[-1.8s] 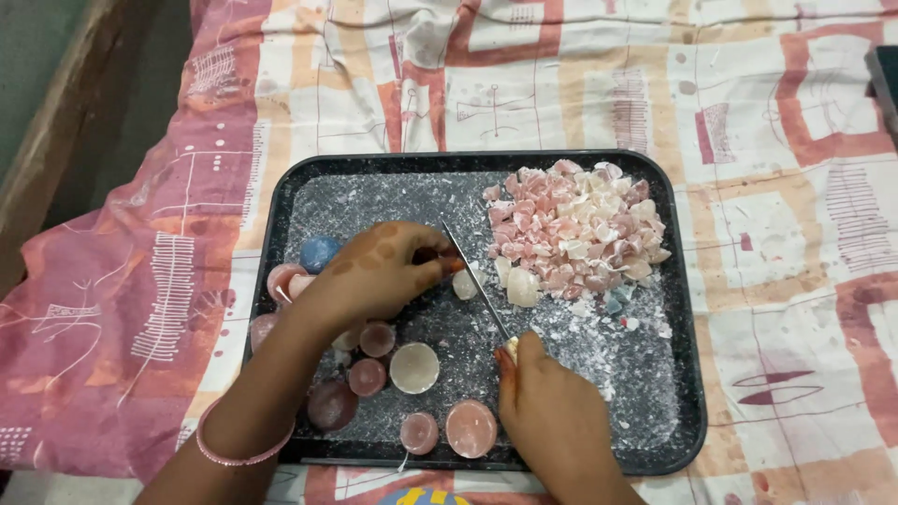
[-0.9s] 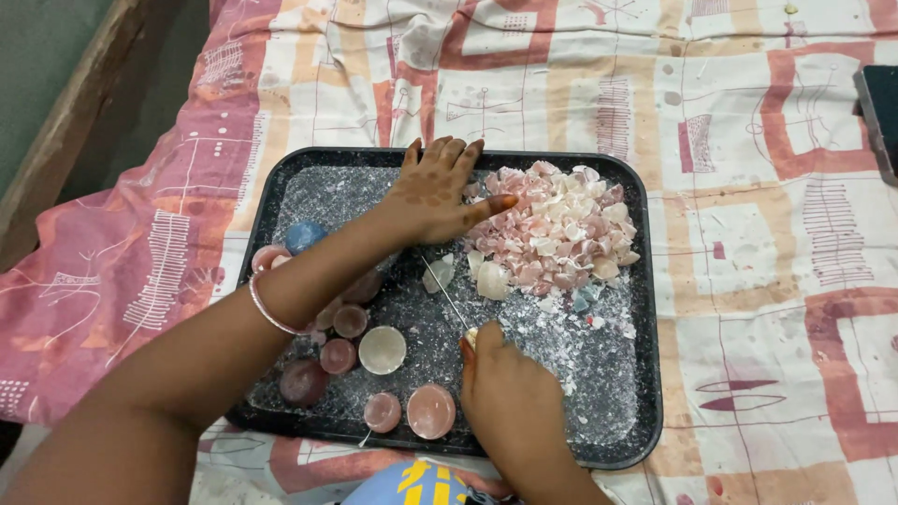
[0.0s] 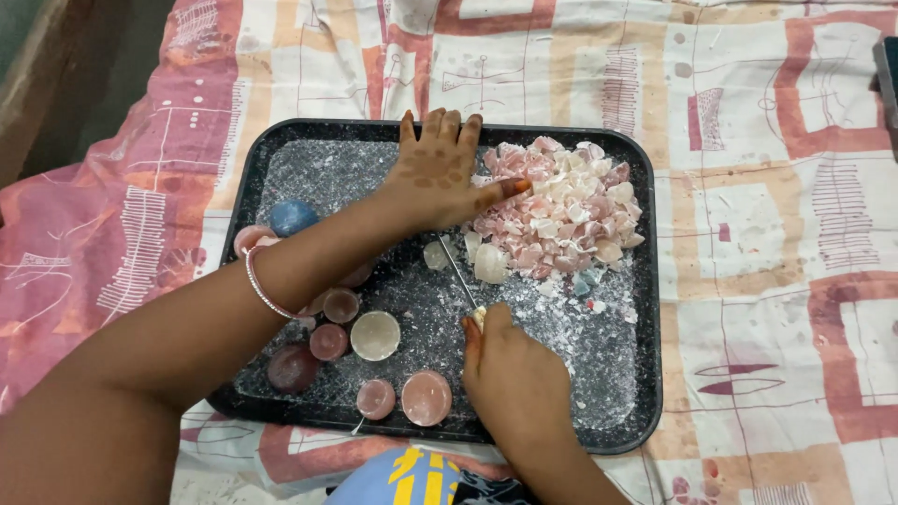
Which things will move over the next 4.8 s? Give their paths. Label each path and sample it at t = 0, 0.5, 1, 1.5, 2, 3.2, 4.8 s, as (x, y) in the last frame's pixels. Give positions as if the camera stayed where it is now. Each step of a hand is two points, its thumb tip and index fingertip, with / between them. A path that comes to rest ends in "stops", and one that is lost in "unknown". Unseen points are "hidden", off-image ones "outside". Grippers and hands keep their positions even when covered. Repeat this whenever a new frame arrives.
left hand: (526, 187)/(473, 114) (522, 175)/(466, 113) (527, 188)/(463, 120) (524, 178)/(470, 129) (523, 180)/(472, 116) (433, 273)/(424, 233) (524, 149)/(462, 103)
right hand: (468, 325)/(493, 338) (474, 329)/(502, 342) (466, 325)/(494, 337) (464, 313)/(493, 329) (467, 308)/(489, 320) (475, 311)/(500, 319) (461, 320)/(486, 334)

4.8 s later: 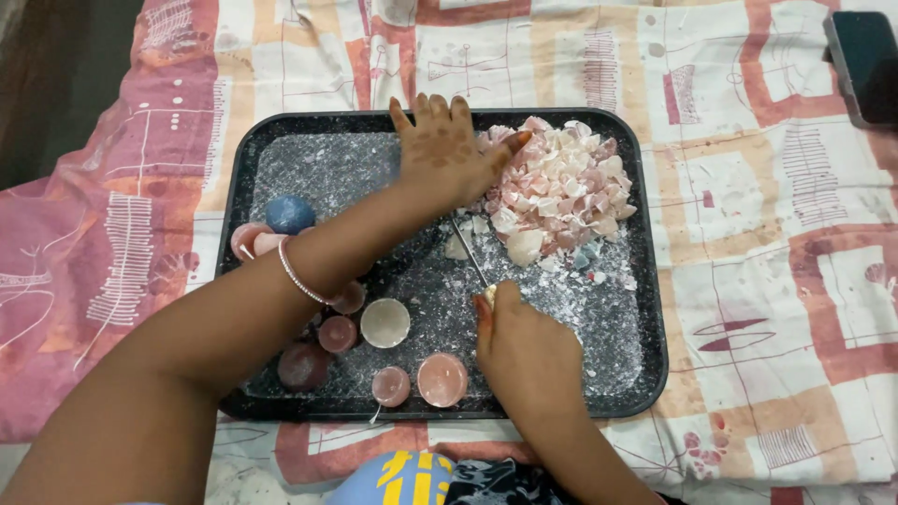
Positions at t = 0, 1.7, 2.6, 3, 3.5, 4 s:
knife with cream handle: (474, 262) (479, 269) (514, 236) (517, 239) (520, 246) (494, 270)
small translucent white wax piece: (457, 245) (457, 245) (457, 245) (457, 245) (479, 243) (471, 246)
right hand: (480, 304)/(505, 316) (485, 302)/(510, 317) (517, 285)/(536, 295) (518, 289)/(538, 303) (518, 290)/(536, 307) (504, 316)/(522, 326)

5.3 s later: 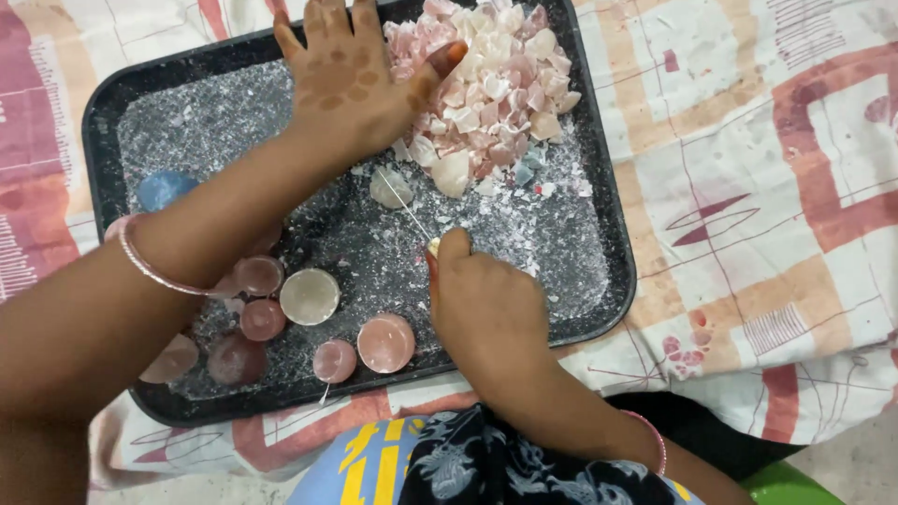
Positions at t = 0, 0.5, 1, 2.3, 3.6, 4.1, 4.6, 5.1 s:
knife with cream handle: (417, 222) (413, 229) (415, 218) (490, 168) (414, 219) stops
small translucent white wax piece: (390, 188) (390, 188) (390, 188) (400, 178) (369, 194) (369, 213) (362, 207) (362, 208)
right hand: (430, 257)/(459, 268) (440, 270)/(461, 280) (426, 262)/(462, 276) (486, 239)/(497, 256) (434, 282)/(467, 285) (428, 283)/(457, 283) (427, 277)/(456, 280) (429, 276)/(460, 280)

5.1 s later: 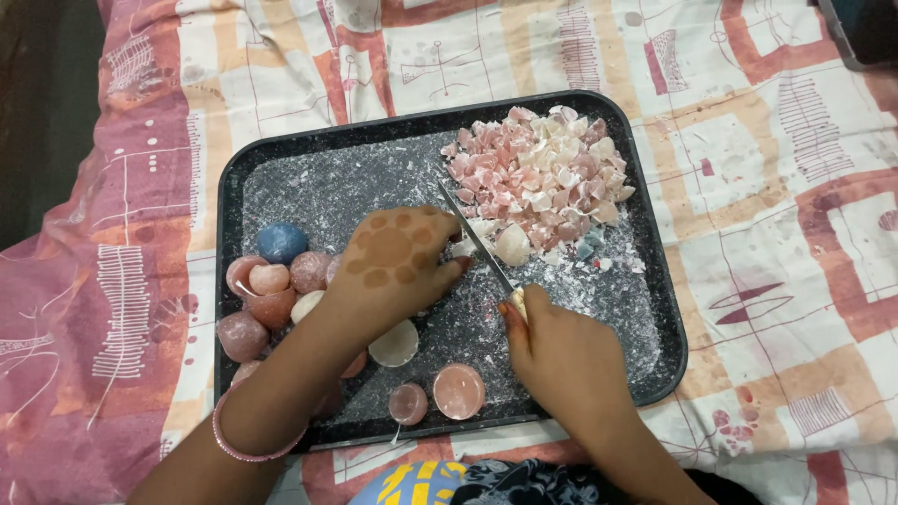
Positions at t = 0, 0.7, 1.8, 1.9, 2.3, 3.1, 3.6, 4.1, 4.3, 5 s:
knife with cream handle: (492, 264) (490, 274) (485, 272) (486, 271) (479, 266) stops
left hand: (467, 262)/(447, 246) (468, 196)/(442, 187) (524, 123)/(449, 107) (522, 125)/(452, 114) (520, 129)/(451, 119) (520, 120)/(461, 121) (517, 151)/(454, 115) (512, 163)/(455, 110) (513, 157)/(451, 125) (506, 107)/(459, 111)

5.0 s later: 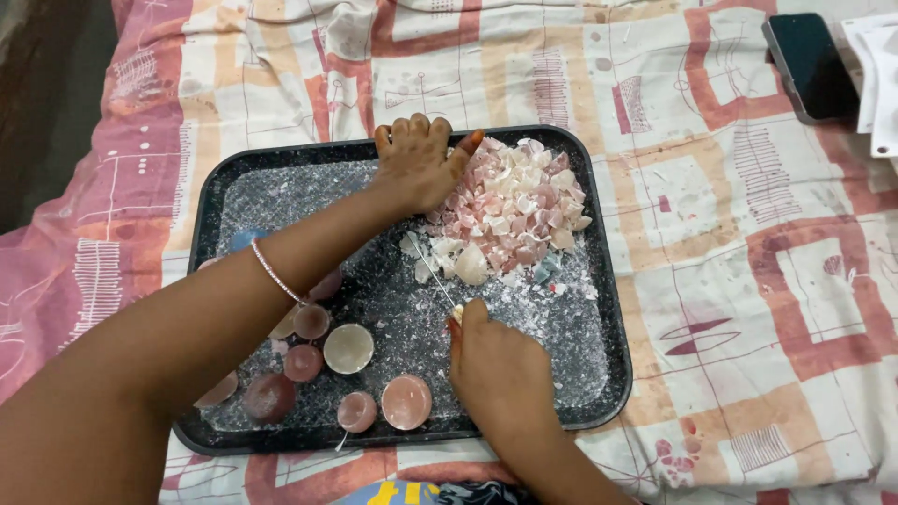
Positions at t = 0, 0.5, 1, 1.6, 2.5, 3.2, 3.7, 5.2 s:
knife with cream handle: (441, 286) (436, 288) (436, 284) (439, 272) (438, 281) (441, 289) (436, 282) (476, 259)
left hand: (479, 138)/(442, 140) (479, 140)/(438, 154) (482, 139)/(443, 151) (477, 130)/(447, 160) (471, 139)/(446, 164) (481, 163)/(446, 148) (483, 166)/(448, 138) (460, 146)/(438, 164)
right hand: (453, 324)/(476, 337) (449, 329)/(472, 339) (458, 325)/(474, 335) (455, 316)/(474, 323) (455, 320)/(479, 325) (452, 322)/(476, 331) (451, 319)/(472, 327) (480, 314)/(499, 324)

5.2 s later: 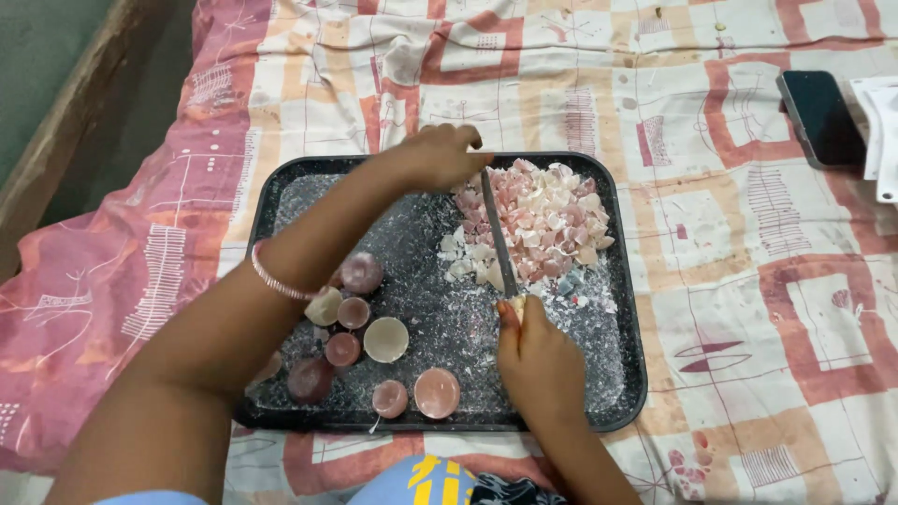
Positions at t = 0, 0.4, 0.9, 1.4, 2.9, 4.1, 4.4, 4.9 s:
knife with cream handle: (502, 257) (564, 236) (538, 241) (480, 264) (709, 290) (700, 268) (681, 262) (679, 256)
large white wax chunk: (495, 275) (502, 261) (486, 174) (437, 156) (449, 163) (473, 157) (474, 153) (481, 160)
left hand: (496, 152)/(472, 168) (496, 253)/(515, 212) (507, 199)/(483, 164) (458, 164)/(423, 143) (462, 174)/(431, 151) (480, 177)/(468, 126) (484, 177)/(476, 122) (495, 184)/(491, 141)
right hand: (503, 308)/(519, 320) (541, 286)/(534, 303) (530, 295)/(532, 314) (501, 302)/(518, 299) (702, 341)/(709, 347) (701, 322)/(684, 326) (688, 327)/(682, 323) (684, 320)/(680, 322)

